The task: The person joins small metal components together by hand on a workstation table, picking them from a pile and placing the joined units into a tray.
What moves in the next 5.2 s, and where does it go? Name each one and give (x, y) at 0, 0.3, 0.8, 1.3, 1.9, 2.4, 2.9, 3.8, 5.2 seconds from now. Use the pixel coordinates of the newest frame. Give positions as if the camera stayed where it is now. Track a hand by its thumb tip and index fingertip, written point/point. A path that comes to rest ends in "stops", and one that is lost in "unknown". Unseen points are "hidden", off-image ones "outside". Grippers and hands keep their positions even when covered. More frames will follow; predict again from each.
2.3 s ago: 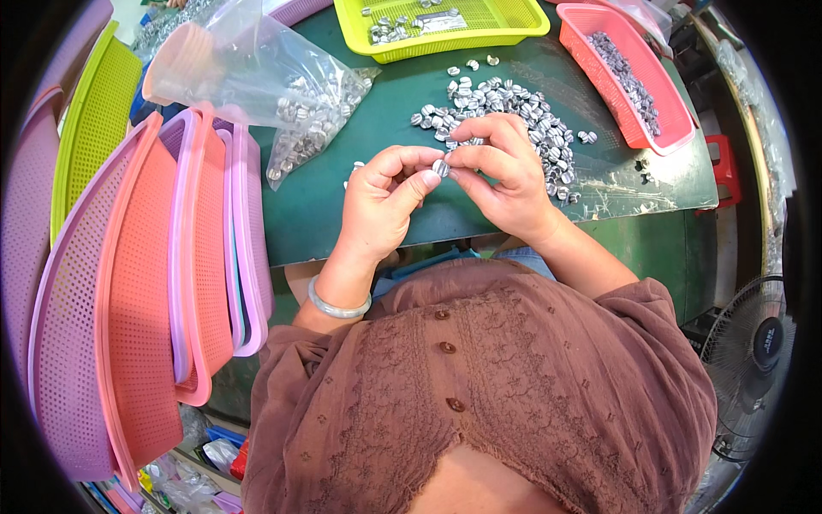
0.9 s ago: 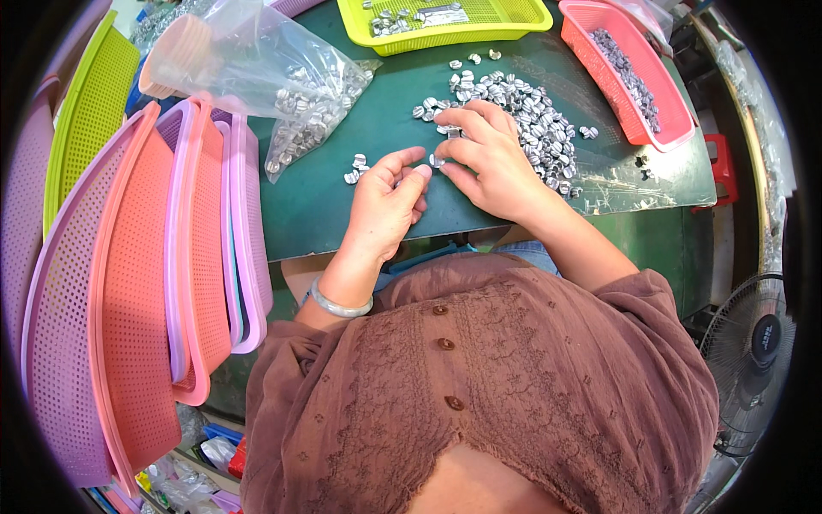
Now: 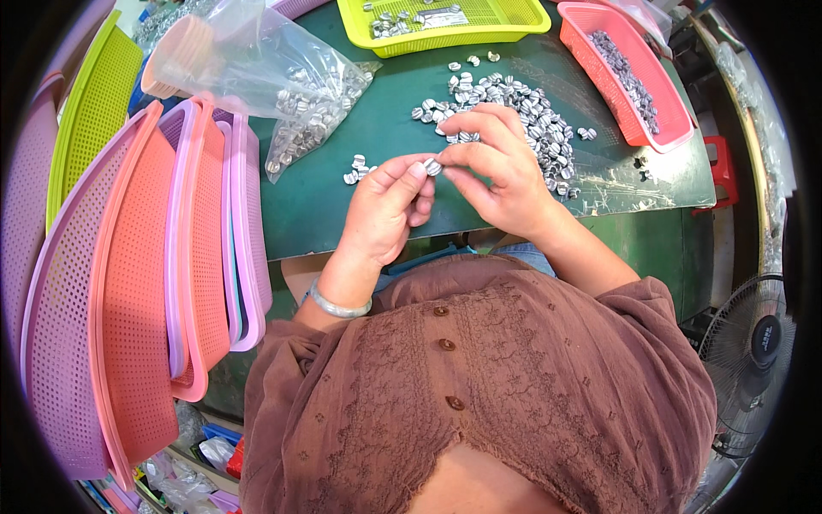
small ribbed silver metal piece: (433, 167) (387, 166) (381, 178) (393, 176) hidden hidden hidden hidden hidden
small ribbed silver metal piece: hidden hidden (427, 138) (426, 153) (423, 150) (430, 157) (438, 163) (398, 185) hidden
small ribbed silver metal piece: (416, 113) (416, 113) (416, 113) (416, 113) (416, 113) (416, 113) (416, 113) (416, 114) (430, 156)
left hand: (423, 166)/(439, 164) (383, 170)/(378, 158) (409, 160)/(405, 143) (426, 162)/(418, 148) (409, 153)/(425, 149) (417, 159)/(435, 155) (423, 163)/(437, 155) (393, 153)/(405, 146) (416, 155)/(436, 150)
right hand: (453, 172)/(452, 159) (450, 146)/(453, 127) (437, 142)/(440, 131) (444, 161)/(442, 151) (444, 168)/(442, 145) (446, 170)/(448, 154) (450, 173)/(453, 157) (423, 119)/(420, 108) (445, 168)/(443, 147)

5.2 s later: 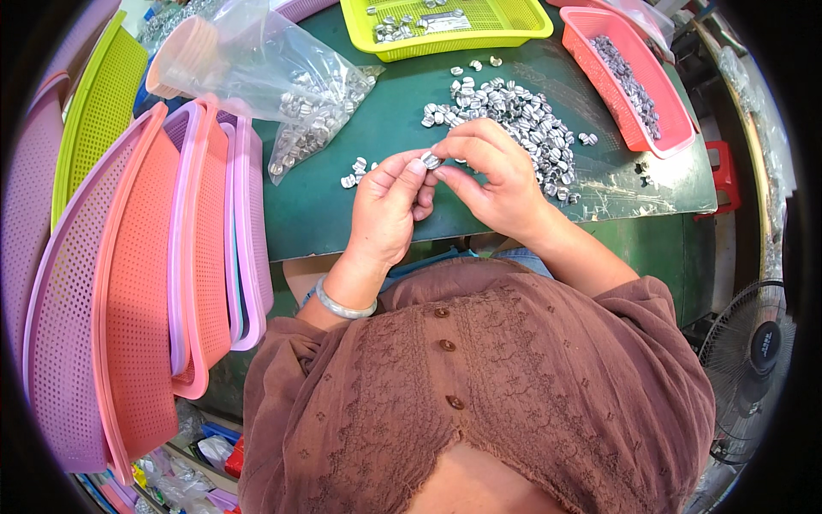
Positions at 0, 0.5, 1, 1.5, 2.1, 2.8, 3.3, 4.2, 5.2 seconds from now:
small ribbed silver metal piece: (430, 161) (381, 163) hidden hidden hidden hidden hidden hidden hidden
small ribbed silver metal piece: (428, 121) (428, 120) (414, 140) (424, 153) (428, 160) (372, 179) hidden hidden hidden
small ribbed silver metal piece: hidden hidden (429, 109) (429, 109) (429, 109) (415, 114) (424, 150) (437, 166) (417, 180)
left hand: (416, 160)/(436, 154) (378, 169)/(373, 156) (414, 151)/(409, 138) (416, 158)/(426, 150) (418, 161)/(431, 160) (399, 158)/(392, 146) (421, 158)/(424, 145) (438, 180)/(435, 166) (408, 175)/(422, 160)
right hand: (445, 173)/(443, 152) (434, 123)/(435, 112) (429, 144)/(433, 138) (444, 167)/(442, 145) (446, 170)/(448, 155) (420, 121)/(419, 109) (442, 161)/(443, 139) (447, 171)/(441, 159) (461, 103)/(458, 99)

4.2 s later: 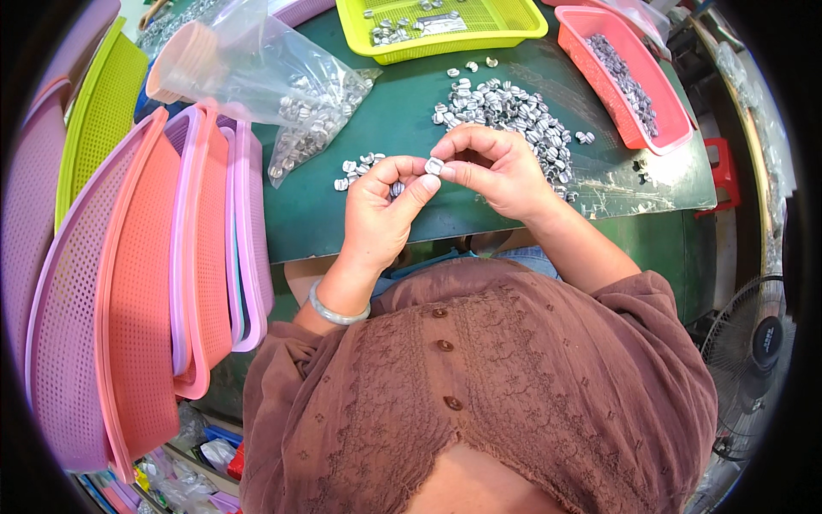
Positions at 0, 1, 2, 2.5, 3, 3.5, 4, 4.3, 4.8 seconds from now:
small ribbed silver metal piece: (434, 166) (415, 181) hidden hidden hidden hidden hidden hidden hidden
small ribbed silver metal piece: hidden hidden (428, 156) (429, 160) (390, 167) (389, 168) hidden hidden hidden
small ribbed silver metal piece: hidden hidden (438, 109) (438, 109) (439, 108) (413, 130) (425, 146) (426, 160) (428, 162)
left hand: (436, 180)/(432, 167) (406, 176)/(419, 161) (413, 159)/(421, 154) (412, 160)/(429, 155) (385, 169)/(383, 157) (419, 151)/(406, 134) (417, 159)/(422, 142) (410, 163)/(425, 155) (412, 161)/(429, 158)
right hand: (444, 172)/(438, 159) (457, 104)/(455, 100) (432, 165)/(430, 148) (444, 170)/(438, 144) (448, 105)/(448, 100) (419, 134)/(420, 125) (434, 153)/(430, 134) (437, 170)/(431, 150) (443, 172)/(440, 152)

